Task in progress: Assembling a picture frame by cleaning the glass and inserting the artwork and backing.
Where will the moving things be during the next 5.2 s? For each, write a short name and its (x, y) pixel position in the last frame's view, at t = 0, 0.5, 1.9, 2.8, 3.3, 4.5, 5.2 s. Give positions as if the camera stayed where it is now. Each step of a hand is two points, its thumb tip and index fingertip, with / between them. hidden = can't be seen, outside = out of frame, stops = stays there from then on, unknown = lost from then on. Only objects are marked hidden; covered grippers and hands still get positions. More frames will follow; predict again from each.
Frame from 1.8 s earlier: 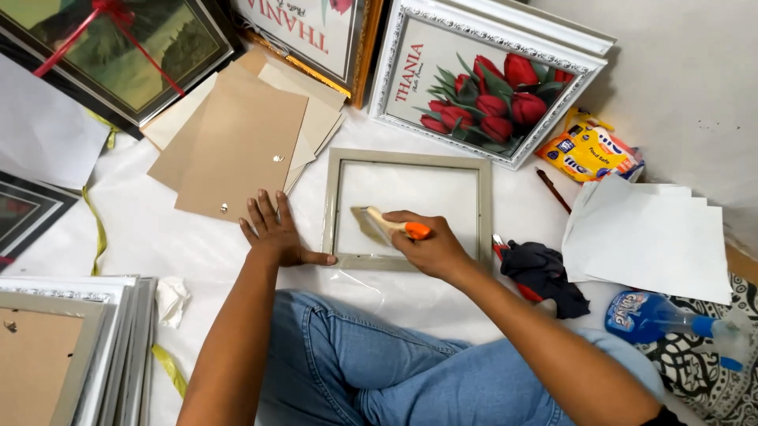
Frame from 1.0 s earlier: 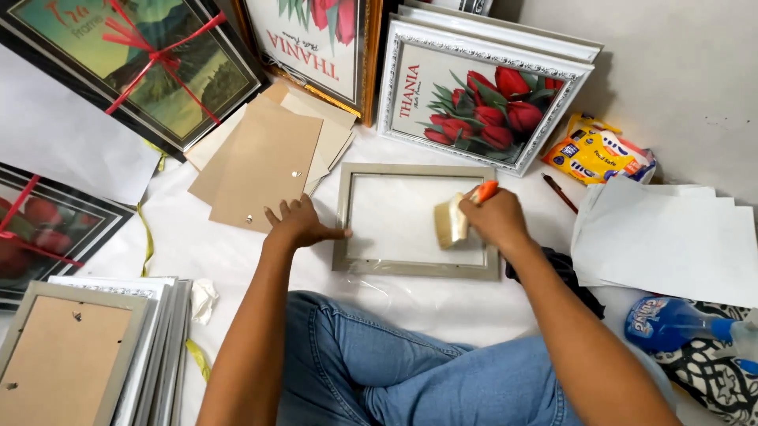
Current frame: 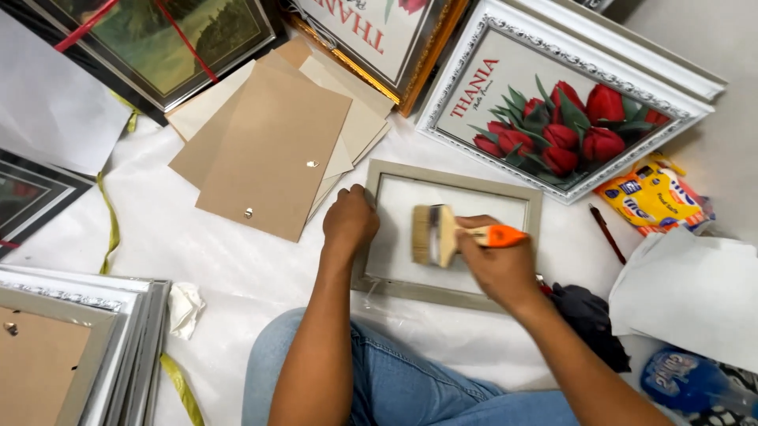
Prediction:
wooden paintbrush with orange handle tip: (450, 235) (526, 221) (413, 255) (472, 249) (554, 234) (544, 286) (407, 238)
right hand: (463, 242)/(455, 225) (533, 220)/(531, 211) (429, 264)/(421, 246) (484, 251)/(479, 233) (555, 235)/(554, 223) (548, 288)/(545, 274) (417, 233)/(412, 226)

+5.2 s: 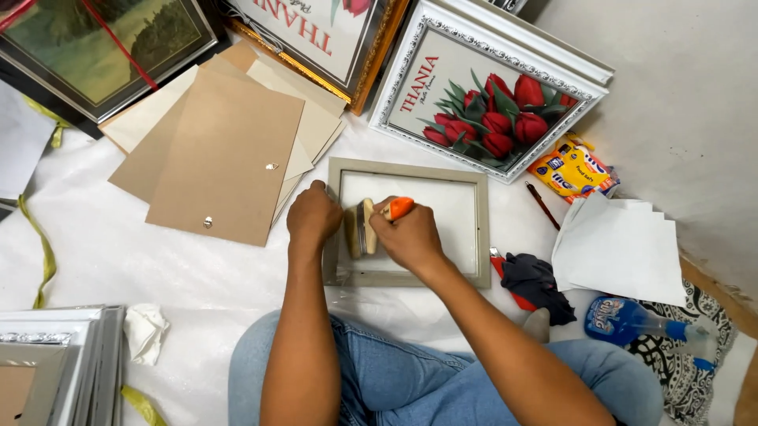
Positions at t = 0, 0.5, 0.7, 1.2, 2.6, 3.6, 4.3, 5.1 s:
wooden paintbrush with orange handle tip: (373, 222) (460, 203) (524, 186) (537, 215) hidden (529, 219) stops
dark cloth with red and white print: (535, 284) (535, 284) (535, 284) (535, 284) (563, 238) (446, 228) (467, 225) (424, 232)
left hand: (328, 210)/(322, 193) (329, 210)/(323, 193) (330, 209)/(322, 192) (334, 206)/(322, 190) (489, 249)/(468, 204) (410, 212)/(380, 180) (328, 240)/(316, 229) (399, 251)/(403, 226)
right hand: (381, 219)/(374, 213) (472, 204)/(466, 192) (525, 206)/(522, 190) (512, 228)/(499, 212) (571, 211)/(570, 210) (437, 250)/(444, 241) (457, 241)/(460, 240) (449, 257)/(448, 219)

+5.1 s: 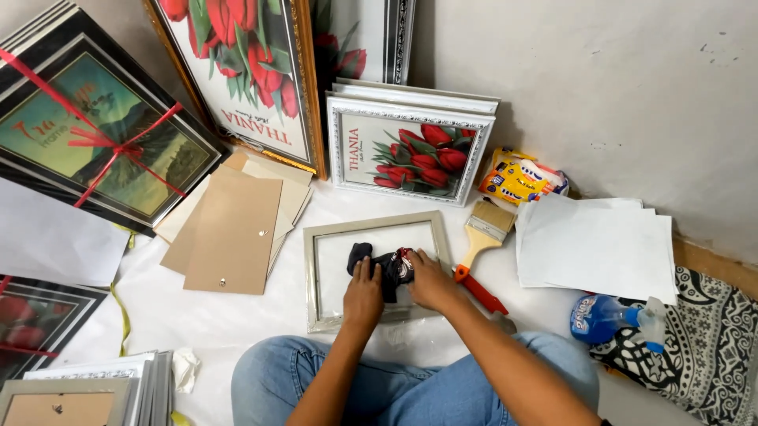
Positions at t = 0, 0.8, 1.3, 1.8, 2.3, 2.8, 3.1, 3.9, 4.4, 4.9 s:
dark cloth with red and white print: (384, 267) (364, 260) (358, 286) (356, 254) (379, 300) (384, 255) (385, 247) (405, 251) (409, 258) (424, 281)
left hand: (374, 288)/(376, 265) (345, 280)/(349, 260) (331, 296)/(341, 279) (333, 268)/(331, 257) (355, 312)/(356, 310) (363, 265)/(365, 261) (368, 268)/(367, 264) (393, 265)/(403, 251) (406, 274)/(414, 264) (418, 286)/(425, 278)
right hand: (414, 286)/(411, 252) (428, 278)/(424, 242) (427, 276)/(419, 239) (428, 277)/(420, 241) (427, 274)/(421, 240) (427, 274)/(419, 240) (427, 275)/(420, 241) (432, 271)/(436, 239) (433, 259)/(437, 237) (433, 259)/(438, 236)

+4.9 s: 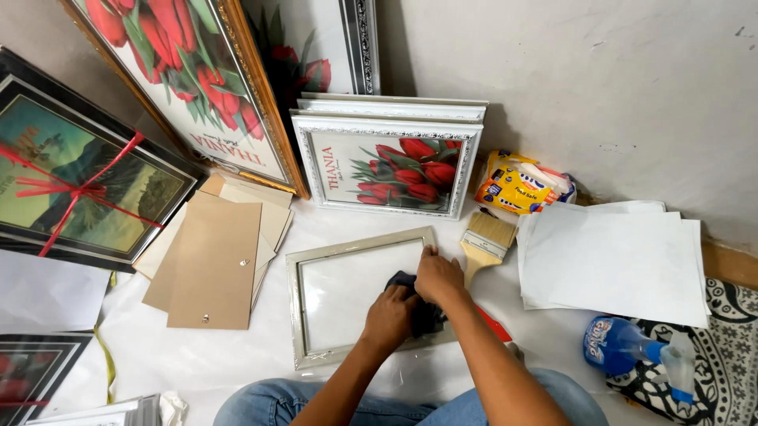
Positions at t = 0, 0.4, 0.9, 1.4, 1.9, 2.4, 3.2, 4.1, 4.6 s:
dark cloth with red and white print: (417, 305) (406, 260) (413, 321) (398, 291) (398, 293) (403, 318) (386, 291) (378, 263) (374, 316)
left hand: (413, 308)/(419, 299) (403, 263)/(408, 252) (400, 325)/(404, 316) (392, 293)/(392, 283) (382, 296)/(387, 288) (384, 325)/(388, 316) (372, 303)/(374, 292) (358, 273)/(359, 262) (348, 328)/(355, 316)

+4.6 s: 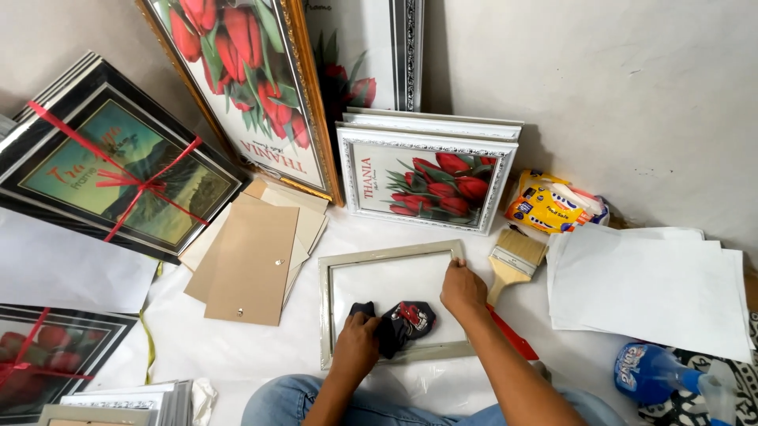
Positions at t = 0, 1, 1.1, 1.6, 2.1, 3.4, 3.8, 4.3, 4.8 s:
dark cloth with red and white print: (398, 325) (379, 293) (380, 308) (382, 329) (381, 288) (407, 282) (410, 312) (421, 324) (421, 281)
left hand: (372, 335)/(379, 323) (355, 302)/(360, 290) (354, 314)/(360, 302) (357, 329)/(362, 317) (355, 288)/(361, 275) (383, 282)/(388, 274) (391, 322)/(394, 310) (400, 328)/(403, 313) (405, 279)/(408, 272)

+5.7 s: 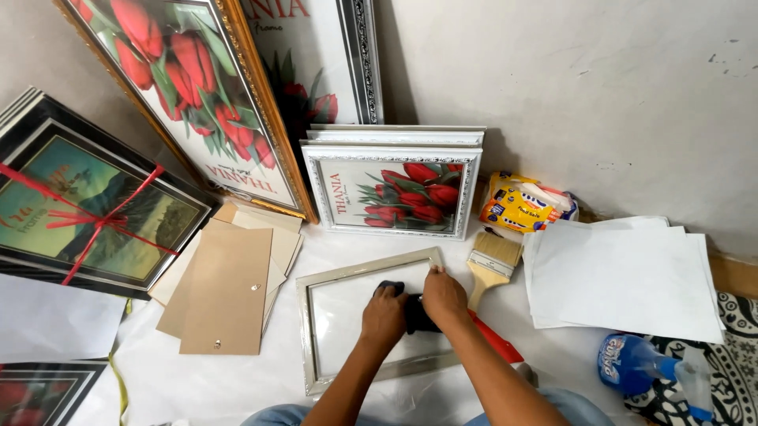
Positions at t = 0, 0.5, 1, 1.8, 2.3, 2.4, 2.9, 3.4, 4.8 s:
dark cloth with red and white print: (411, 310) (415, 295) (434, 348) (416, 287) (418, 349) (417, 349) (400, 290) (392, 316) (385, 324)
left hand: (403, 308)/(405, 299) (404, 290)/(408, 285) (421, 349)/(423, 343) (407, 285)/(409, 274) (395, 356)/(400, 344) (394, 357)/(398, 347) (374, 289)/(381, 279) (369, 324)/(375, 316) (360, 335)/(365, 328)

